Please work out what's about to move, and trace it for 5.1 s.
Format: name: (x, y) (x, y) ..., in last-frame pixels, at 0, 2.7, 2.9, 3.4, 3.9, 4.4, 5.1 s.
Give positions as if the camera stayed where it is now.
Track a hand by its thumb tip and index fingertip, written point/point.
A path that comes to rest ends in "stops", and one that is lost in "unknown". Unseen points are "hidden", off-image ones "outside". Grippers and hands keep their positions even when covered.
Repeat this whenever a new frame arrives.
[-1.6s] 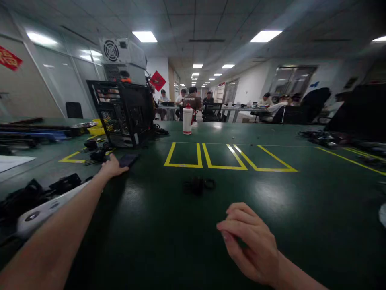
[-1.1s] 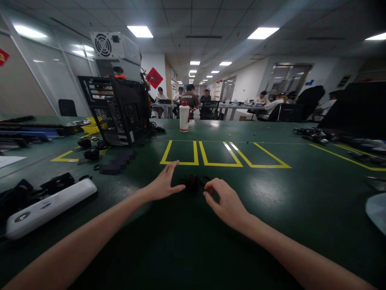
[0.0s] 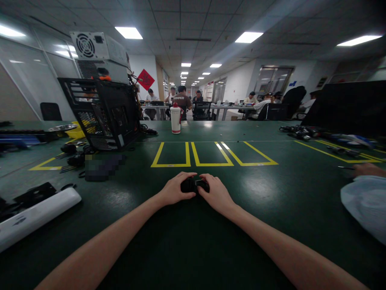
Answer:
small round black device: (192, 185) (107, 225) (170, 191) (188, 178) (188, 180) (189, 183) (190, 185)
left hand: (194, 195)/(196, 173) (110, 229)/(117, 215) (174, 199)/(177, 187) (196, 187)/(191, 168) (193, 191)/(193, 170) (193, 194)/(196, 173) (193, 195)/(196, 173)
right hand: (200, 186)/(200, 178) (193, 194)/(189, 193) (188, 193)/(185, 183) (194, 181)/(193, 175) (196, 183)/(193, 173) (197, 183)/(196, 178) (196, 187)/(197, 180)

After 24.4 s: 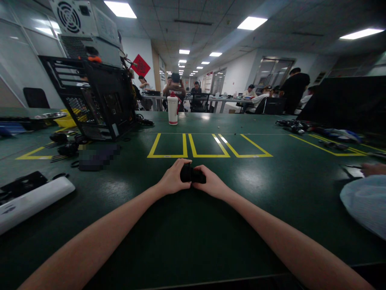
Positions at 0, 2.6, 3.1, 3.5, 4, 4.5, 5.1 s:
small round black device: (189, 174) (108, 203) (179, 164) (182, 166) (183, 172) stops
left hand: (190, 182)/(192, 163) (127, 202)/(130, 187) (183, 170)/(182, 153) (185, 172)/(185, 157) (189, 183)/(190, 162) stops
right hand: (194, 185)/(193, 171) (220, 208)/(216, 203) (183, 163)/(183, 162) (186, 164)/(186, 162) (190, 175)/(190, 166) stops

